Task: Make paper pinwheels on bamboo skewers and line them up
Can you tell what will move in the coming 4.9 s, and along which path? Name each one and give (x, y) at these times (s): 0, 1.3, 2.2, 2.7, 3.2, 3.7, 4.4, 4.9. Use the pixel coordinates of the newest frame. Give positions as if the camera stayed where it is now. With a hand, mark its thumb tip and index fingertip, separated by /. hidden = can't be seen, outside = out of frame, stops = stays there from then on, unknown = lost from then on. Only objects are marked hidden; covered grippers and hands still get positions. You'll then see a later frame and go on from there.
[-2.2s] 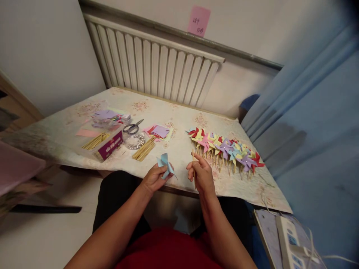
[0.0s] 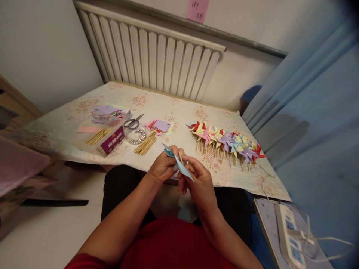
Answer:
light blue paper pinwheel: (178, 163) (177, 163) (176, 161) (182, 155) (176, 152) (174, 151) (183, 142) (183, 135)
bamboo skewer: (183, 165) (180, 166) hidden hidden (181, 169) (181, 171) (185, 159) (184, 147)
left hand: (179, 159)/(175, 159) (178, 160)/(173, 159) (178, 158)/(173, 159) (184, 155)/(178, 159) (179, 152)/(175, 152) (177, 152)/(173, 151) (172, 142)/(176, 149) (171, 140)/(171, 143)
right hand: (181, 168)/(180, 158) (179, 171)/(177, 160) (180, 174)/(175, 161) (183, 164)/(183, 163) (183, 173)/(182, 172) (183, 177)/(182, 178) (185, 162)/(185, 165) (185, 152)/(183, 154)

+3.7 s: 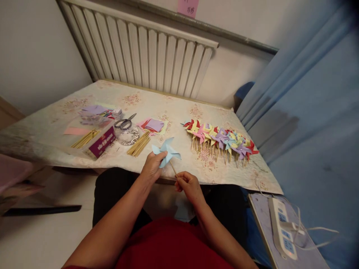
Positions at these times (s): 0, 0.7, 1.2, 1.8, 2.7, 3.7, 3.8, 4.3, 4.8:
light blue paper pinwheel: (167, 152) (177, 142) (177, 134) (172, 135) stops
bamboo skewer: (174, 172) (180, 159) (178, 147) (175, 146) stops
left hand: (170, 152)/(166, 151) (165, 142)/(170, 149) (165, 140)/(165, 143) (165, 139)/(164, 142) (167, 144)/(170, 145) (169, 146)/(173, 145) stops
right hand: (177, 178)/(176, 179) (179, 162)/(179, 165) (179, 151)/(178, 153) (176, 151)/(175, 152) stops

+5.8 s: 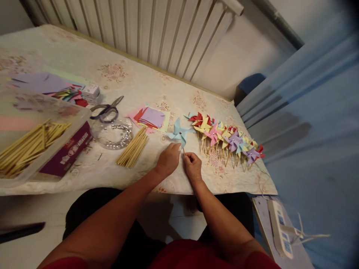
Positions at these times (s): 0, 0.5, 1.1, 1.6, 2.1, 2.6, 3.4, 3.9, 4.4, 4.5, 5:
left hand: (178, 151)/(181, 145) (177, 150)/(181, 144) (178, 150)/(182, 145) (177, 150)/(180, 145) (169, 138)/(166, 138) (170, 138)/(167, 139) (172, 137)/(170, 138) (173, 140)/(172, 139) (178, 141)/(176, 144) (182, 146)/(179, 147) (182, 148)/(179, 150)

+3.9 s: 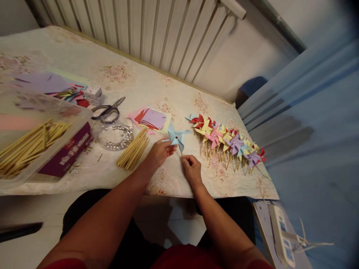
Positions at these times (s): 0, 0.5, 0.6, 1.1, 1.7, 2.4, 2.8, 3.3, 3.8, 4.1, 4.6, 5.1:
light blue paper pinwheel: (177, 137) (178, 136) (178, 136) (177, 136) (182, 134) (206, 151) (224, 154) (245, 156) (245, 151) stops
bamboo skewer: (181, 154) (183, 153) (183, 153) (182, 153) (185, 150) (208, 168) (227, 170) (241, 171) (242, 165) stops
left hand: (174, 142)/(173, 140) (179, 144)/(177, 146) (183, 148)/(180, 150) (182, 150)/(179, 152) (166, 160)/(168, 160) (162, 165)/(163, 164) stops
right hand: (184, 159)/(182, 161) (185, 159)/(183, 160) (185, 159)/(182, 160) (184, 159)/(182, 160) (187, 158)/(184, 158) (208, 174)/(206, 174) (228, 176)/(224, 175) (242, 177)/(238, 177) (240, 172)/(237, 171) (240, 170)/(236, 169) (238, 168)/(234, 167) (238, 168)/(234, 167)

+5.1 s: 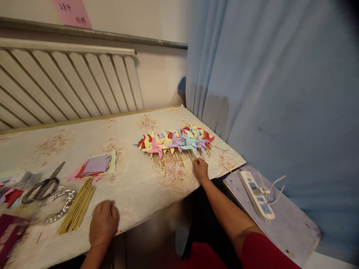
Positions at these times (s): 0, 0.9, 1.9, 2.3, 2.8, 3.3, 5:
light blue paper pinwheel: (191, 143) (189, 145) (210, 142) (208, 141) (208, 142) (209, 145) (209, 145)
bamboo skewer: (195, 156) (193, 157) (213, 155) (211, 154) (211, 154) (213, 158) (213, 158)
right hand: (195, 162)/(193, 162) (195, 163)/(193, 164) (215, 159)/(212, 159) (214, 158)/(211, 158) (214, 159)/(212, 157) (217, 162)/(217, 159) (47, 205)/(45, 209)

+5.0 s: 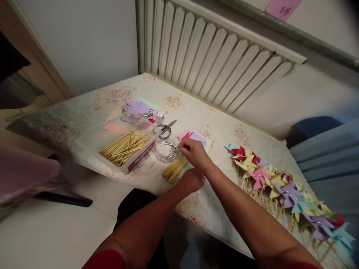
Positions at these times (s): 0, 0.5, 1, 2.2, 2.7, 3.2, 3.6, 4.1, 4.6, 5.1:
right hand: (181, 148)/(178, 150) (166, 152)/(168, 148) (193, 142)/(192, 146) (211, 170)/(209, 171) (200, 147)/(200, 143) (195, 146)/(195, 143) (196, 146)/(194, 142) (196, 146)/(194, 142) (197, 144)/(195, 142) (200, 143)/(195, 142)

